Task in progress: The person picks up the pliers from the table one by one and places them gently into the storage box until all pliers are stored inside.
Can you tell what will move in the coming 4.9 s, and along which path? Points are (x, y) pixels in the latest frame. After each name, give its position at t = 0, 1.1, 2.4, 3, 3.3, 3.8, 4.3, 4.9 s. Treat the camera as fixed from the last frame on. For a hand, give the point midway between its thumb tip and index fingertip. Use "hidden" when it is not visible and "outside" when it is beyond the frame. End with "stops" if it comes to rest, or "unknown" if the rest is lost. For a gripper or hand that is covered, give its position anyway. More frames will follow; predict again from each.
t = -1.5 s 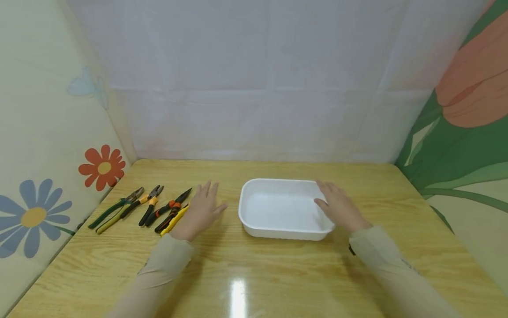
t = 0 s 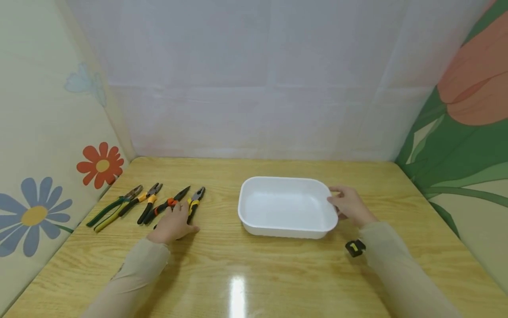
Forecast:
yellow and black combination pliers: (193, 203) (194, 204) (196, 201) (197, 203) (196, 204) (201, 204) (208, 206) (216, 205)
left hand: (195, 216) (196, 218) (195, 206) (199, 206) (198, 206) (202, 206) (208, 206) (216, 204)

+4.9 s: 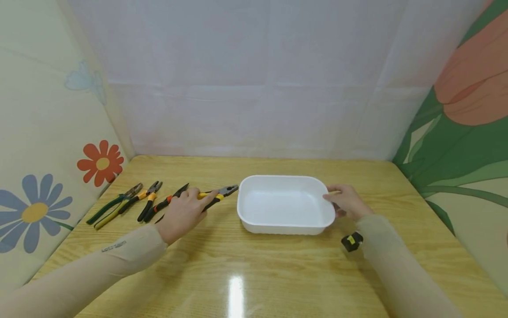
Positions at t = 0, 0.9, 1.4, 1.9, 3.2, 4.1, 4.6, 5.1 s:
yellow and black combination pliers: (218, 196) (231, 194) (242, 192) (252, 192) (278, 194) (291, 196) (294, 197) (296, 197)
left hand: (215, 202) (229, 199) (240, 198) (250, 196) (276, 196) (290, 197) (293, 198) (296, 198)

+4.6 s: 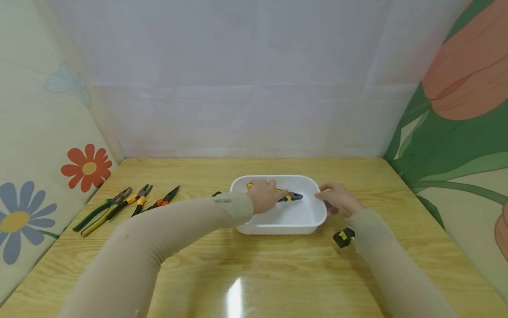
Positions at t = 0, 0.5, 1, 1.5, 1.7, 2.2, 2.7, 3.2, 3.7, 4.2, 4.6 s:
left hand: (286, 198) (289, 197) (289, 200) (287, 202) (287, 204) (283, 195) (271, 187) (254, 189) (234, 192) (219, 195) (206, 197)

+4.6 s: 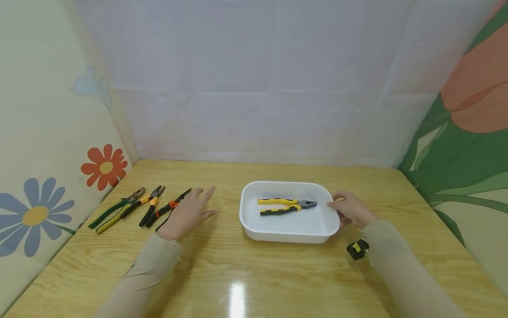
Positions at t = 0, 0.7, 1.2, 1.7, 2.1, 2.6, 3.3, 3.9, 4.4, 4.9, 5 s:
orange and black needle-nose pliers: (171, 206) (171, 206) (171, 206) (171, 206) (174, 203) (174, 202) (176, 203) (180, 201) (179, 197) stops
left hand: (217, 201) (202, 204) (194, 206) (189, 209) (185, 210) (183, 209) (186, 209) (188, 207) stops

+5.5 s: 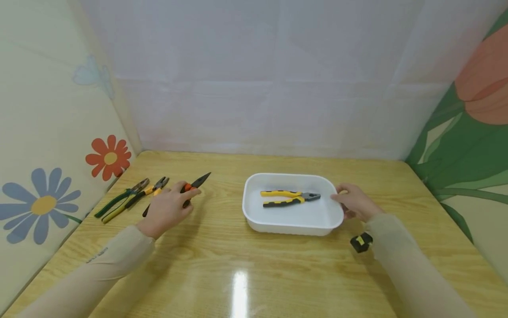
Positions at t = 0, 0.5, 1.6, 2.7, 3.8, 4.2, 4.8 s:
orange and black needle-nose pliers: (189, 187) (199, 187) (221, 185) (243, 189) (264, 188) (271, 190) (283, 196)
left hand: (198, 198) (206, 199) (224, 199) (243, 200) (265, 198) (271, 199) (284, 204)

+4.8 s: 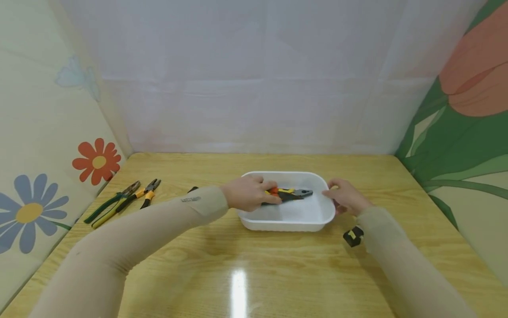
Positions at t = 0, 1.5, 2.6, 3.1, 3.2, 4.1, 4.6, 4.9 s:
orange and black needle-nose pliers: (275, 193) (298, 207) (293, 213) (289, 212) stops
left hand: (277, 201) (304, 217) (300, 215) (291, 209) (290, 207) (271, 197) (255, 195) (243, 196)

